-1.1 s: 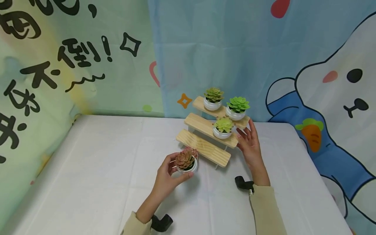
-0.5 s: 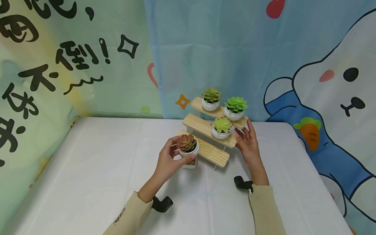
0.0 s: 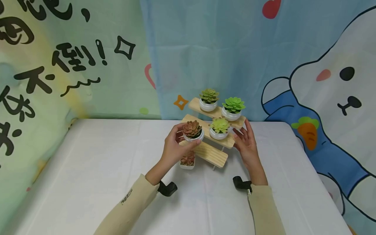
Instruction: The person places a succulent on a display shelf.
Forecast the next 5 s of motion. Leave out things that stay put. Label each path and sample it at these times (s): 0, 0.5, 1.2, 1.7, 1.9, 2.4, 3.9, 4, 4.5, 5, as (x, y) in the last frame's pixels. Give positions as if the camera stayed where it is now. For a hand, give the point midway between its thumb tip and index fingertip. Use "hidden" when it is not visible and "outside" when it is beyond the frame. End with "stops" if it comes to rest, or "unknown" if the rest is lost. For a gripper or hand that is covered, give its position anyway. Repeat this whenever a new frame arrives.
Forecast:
brown succulent in round white pot: (193, 133) (197, 121) (200, 121) stops
left hand: (205, 131) (209, 121) (214, 120) (214, 120) (211, 120) (201, 130) (201, 156) stops

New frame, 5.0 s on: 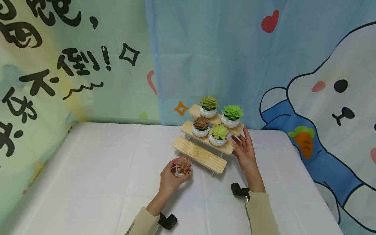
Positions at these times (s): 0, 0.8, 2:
pink succulent in square white pot: (183, 168) (182, 164) (192, 150)
left hand: (198, 163) (197, 161) (207, 147)

